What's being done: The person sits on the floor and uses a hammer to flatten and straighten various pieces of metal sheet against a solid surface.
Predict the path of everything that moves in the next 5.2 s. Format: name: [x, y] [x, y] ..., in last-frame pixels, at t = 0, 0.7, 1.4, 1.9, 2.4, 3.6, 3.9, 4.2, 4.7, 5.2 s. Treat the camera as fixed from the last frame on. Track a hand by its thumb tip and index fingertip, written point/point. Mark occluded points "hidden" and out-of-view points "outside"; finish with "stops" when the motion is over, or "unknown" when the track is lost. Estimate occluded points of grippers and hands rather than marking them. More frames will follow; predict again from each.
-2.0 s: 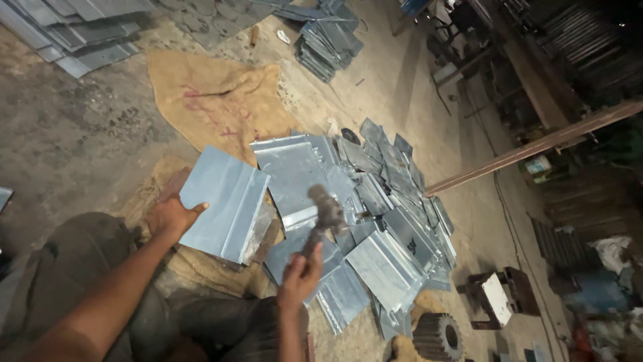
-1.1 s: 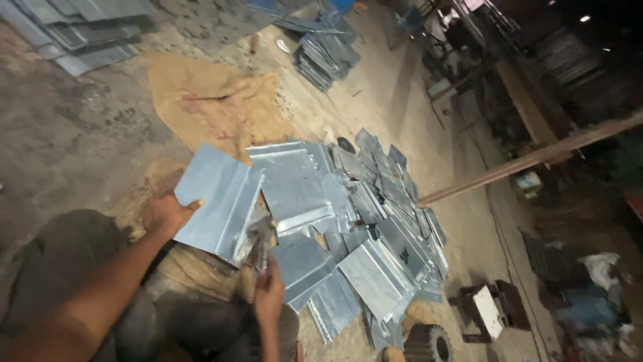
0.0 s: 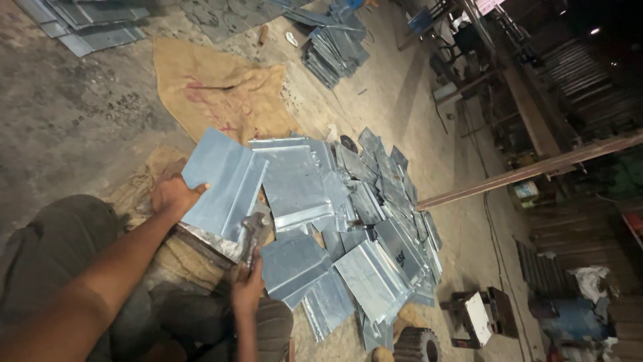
ridged metal sheet: [223, 184] [226, 184] [217, 189] [216, 203] [225, 181] [222, 186] [211, 215] [210, 217] [279, 196] [221, 244]
hammer: [250, 251] [260, 252] [271, 288] [266, 288] [278, 272] [270, 272] [276, 291] [263, 292] stops
left hand: [209, 185]/[180, 179] [209, 183]/[182, 179] [204, 195]/[173, 193] [192, 217]/[154, 200] [203, 203]/[176, 190] [200, 213]/[169, 195] [186, 224]/[163, 207] [197, 197]/[183, 190] [248, 206]/[244, 202] [177, 250]/[187, 242]
right hand: [255, 257]/[268, 241] [256, 269]/[267, 252] [265, 295]/[275, 283] [262, 297]/[272, 283] [270, 290]/[283, 275] [265, 285]/[274, 272] [276, 285]/[280, 281] [264, 285]/[267, 279] [266, 285]/[269, 279] [282, 284]/[266, 292]

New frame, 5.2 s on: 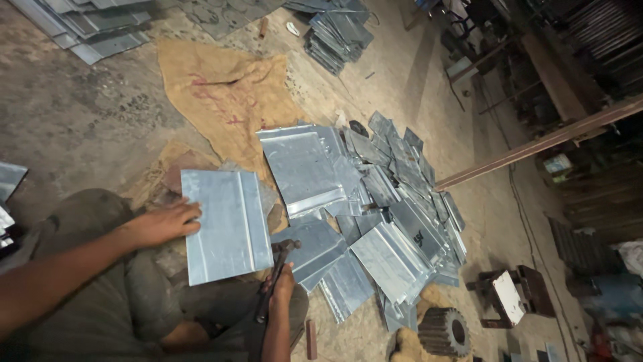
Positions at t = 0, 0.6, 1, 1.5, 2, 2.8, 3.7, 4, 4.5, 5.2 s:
ridged metal sheet: [226, 225] [225, 223] [201, 203] [200, 198] [203, 189] [203, 172] [203, 170] [202, 190] [194, 227] [193, 232]
hammer: [275, 271] [274, 272] [276, 257] [277, 229] [264, 230] [276, 226] [261, 240] [265, 236] [248, 232] [266, 211]
left hand: [184, 232]/[194, 225] [206, 241]/[198, 233] [183, 217]/[158, 209] [182, 211]/[157, 208] [186, 203]/[162, 199] [188, 185]/[167, 177] [187, 183]/[162, 182] [186, 201]/[161, 195] [173, 238]/[147, 228] [173, 244]/[146, 236]
right hand: [292, 264]/[277, 272] [276, 262]/[275, 261] [265, 265]/[283, 255] [262, 245]/[279, 233] [257, 242]/[261, 235] [266, 244]/[272, 235] [259, 251]/[266, 240] [263, 251]/[274, 236] [255, 233]/[266, 218] [261, 226]/[272, 209]

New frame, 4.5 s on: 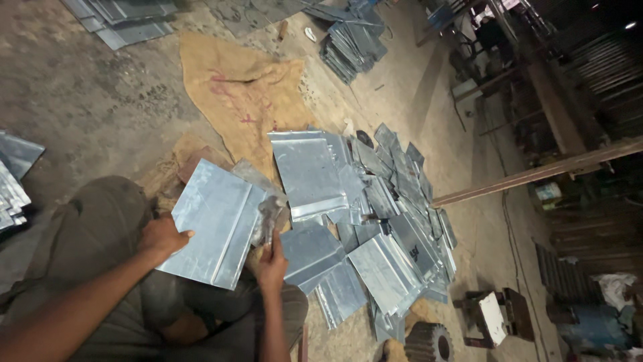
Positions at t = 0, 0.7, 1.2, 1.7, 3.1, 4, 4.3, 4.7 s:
ridged metal sheet: [212, 224] [210, 229] [208, 232] [223, 206] [223, 190] [223, 184] [221, 179] [220, 189]
hammer: [269, 235] [287, 217] [270, 226] [278, 226] [272, 233] [262, 249] [271, 247] [286, 273]
left hand: [192, 233]/[167, 221] [191, 239]/[165, 228] [191, 241]/[166, 231] [201, 214]/[178, 203] [204, 197]/[180, 192] [204, 188]/[181, 178] [202, 188]/[177, 184] [201, 198]/[178, 189]
right hand: [275, 238]/[287, 224] [281, 230]/[292, 216] [271, 235]/[283, 218] [276, 241]/[287, 225] [273, 249]/[279, 233] [262, 263]/[268, 247] [270, 264]/[275, 251] [283, 280]/[292, 269]

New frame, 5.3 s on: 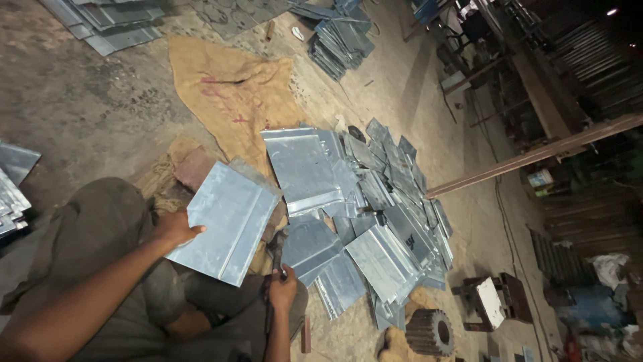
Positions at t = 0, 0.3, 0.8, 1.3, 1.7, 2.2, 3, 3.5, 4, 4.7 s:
hammer: [276, 267] [288, 248] [298, 216] [322, 207] [373, 202] [266, 220] [264, 220] [405, 257] [341, 204] [327, 199]
left hand: [207, 229]/[187, 214] [205, 233]/[186, 218] [200, 233]/[177, 224] [197, 228]/[175, 221] [195, 227]/[175, 219] stops
right hand: [275, 270]/[284, 262] [277, 263]/[304, 249] [302, 225]/[285, 233] [313, 200]/[309, 206] [379, 220]/[352, 209] [270, 222]/[257, 240] [265, 231]/[260, 240] [386, 257]/[381, 228] [333, 219]/[321, 221] [319, 215]/[310, 223]

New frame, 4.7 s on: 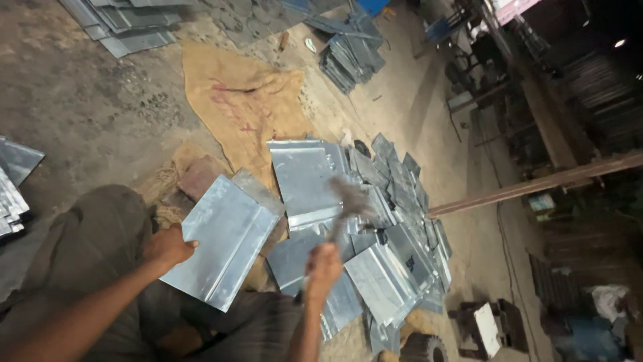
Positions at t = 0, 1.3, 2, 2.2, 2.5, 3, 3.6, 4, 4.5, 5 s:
ridged metal sheet: [220, 241] [219, 237] [217, 241] [224, 231] [247, 198] [251, 183] stops
hammer: [337, 229] [336, 214] [272, 232] [283, 236] [321, 245] [403, 288] [429, 267] [278, 243] [386, 289] [398, 273]
left hand: [197, 243]/[176, 235] [193, 240]/[175, 231] [196, 244]/[176, 234] [205, 230]/[188, 222] [241, 209]/[237, 186] [251, 201]/[250, 181] [249, 200]/[250, 180] [247, 199]/[247, 181] stops
right hand: [328, 246]/[317, 253] [323, 233]/[314, 241] [274, 235]/[270, 242] [286, 246]/[285, 249] [312, 265]/[311, 260] [374, 283]/[366, 263] [400, 272]/[391, 261] [276, 259]/[279, 266] [359, 265]/[356, 263] [369, 275]/[360, 272]

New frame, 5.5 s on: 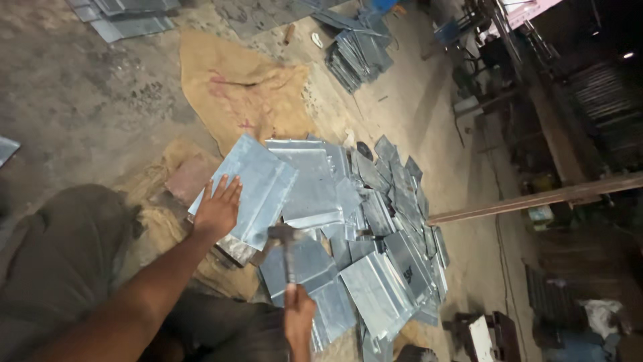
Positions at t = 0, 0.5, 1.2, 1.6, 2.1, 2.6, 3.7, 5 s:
hammer: [289, 267] [280, 276] [282, 267] [375, 281] [312, 250] [260, 255] [311, 257] [279, 259]
left hand: [235, 202]/[237, 182] [236, 202]/[237, 183] [236, 201]/[237, 181] [235, 201]/[235, 182] [233, 203]/[234, 182] [233, 199]/[232, 178] [231, 191]/[203, 179] [235, 188]/[207, 178]
right hand: [290, 284]/[289, 295] [275, 289]/[283, 285] [282, 284]/[279, 287] [348, 299]/[338, 292] [310, 282]/[299, 293] [260, 274]/[258, 287] [302, 287]/[289, 296] [272, 278]/[264, 287]

